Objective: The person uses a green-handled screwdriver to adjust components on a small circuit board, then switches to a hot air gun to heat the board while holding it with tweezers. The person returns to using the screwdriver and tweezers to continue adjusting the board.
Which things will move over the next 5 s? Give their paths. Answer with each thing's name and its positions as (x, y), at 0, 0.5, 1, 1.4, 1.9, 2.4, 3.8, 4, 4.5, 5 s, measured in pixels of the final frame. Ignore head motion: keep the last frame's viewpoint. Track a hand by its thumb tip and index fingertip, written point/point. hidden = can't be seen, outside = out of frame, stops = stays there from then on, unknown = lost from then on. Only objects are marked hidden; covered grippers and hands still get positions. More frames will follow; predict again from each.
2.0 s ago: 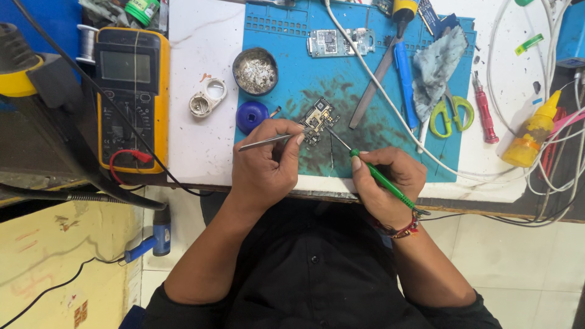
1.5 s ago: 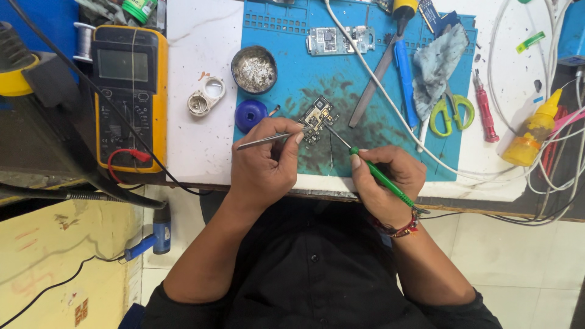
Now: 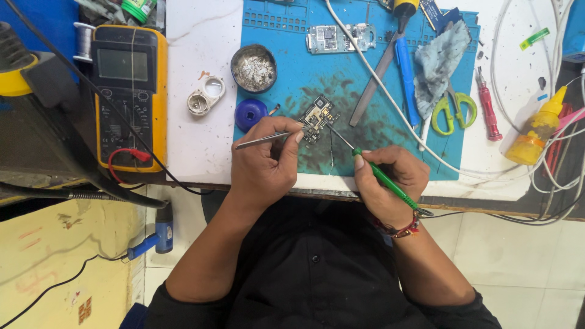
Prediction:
green-handled screwdriver-like tool: (375, 170) (381, 168) (335, 117) (342, 109) (317, 161) (345, 96) (363, 98) (368, 101) (374, 161) (362, 165)
metal tweezers: (270, 138) (270, 138) (258, 132) (245, 130) (207, 142) (223, 136) (220, 86) (206, 103) (269, 135) (277, 132)
small dark circuit board: (316, 119) (316, 119) (314, 122) (309, 104) stops
left hand: (297, 132)/(294, 127) (298, 133)/(293, 128) (287, 128)/(280, 119) (276, 126)/(266, 115) (229, 132)/(215, 125) (249, 127)/(237, 119) (245, 77)/(242, 73) (245, 87)/(239, 82) (294, 125)/(292, 119) (298, 125)/(295, 120)
right hand: (360, 156)/(365, 155) (368, 154)/(373, 148) (336, 133)/(321, 93) (317, 130)/(328, 89) (312, 158)/(295, 143) (340, 85)/(332, 72) (340, 92)/(347, 78) (352, 89)/(357, 73) (361, 150)/(365, 136) (348, 156)/(355, 152)

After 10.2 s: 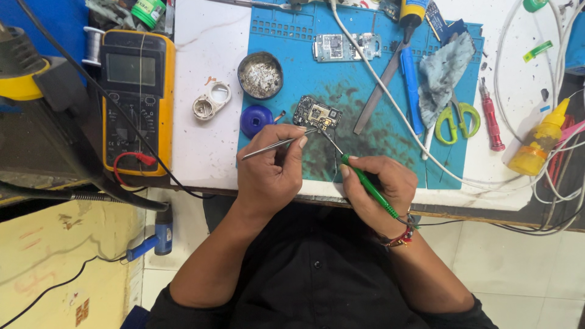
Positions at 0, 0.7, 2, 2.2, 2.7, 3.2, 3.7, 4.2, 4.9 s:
right hand: (346, 166)/(355, 160) (346, 167)/(353, 163) (346, 166)/(354, 163) (346, 167)/(353, 162) (347, 165)/(354, 161) (348, 166)/(355, 162) (346, 168)/(354, 164) (346, 167)/(354, 164) (351, 161)/(355, 147)

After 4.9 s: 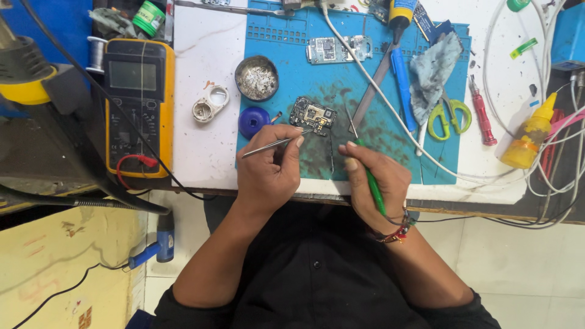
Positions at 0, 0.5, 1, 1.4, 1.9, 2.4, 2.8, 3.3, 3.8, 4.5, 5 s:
green-handled screwdriver-like tool: (367, 167) (344, 129) (352, 132) (366, 179) (360, 180) stops
metal tweezers: (277, 143) (264, 145) (266, 145) (280, 147) stops
small dark circuit board: (313, 116) (308, 120) stops
right hand: (346, 158)/(349, 144) (325, 138)/(328, 106) (333, 137)/(339, 105) (356, 171)/(360, 161) (351, 173)/(360, 173) stops

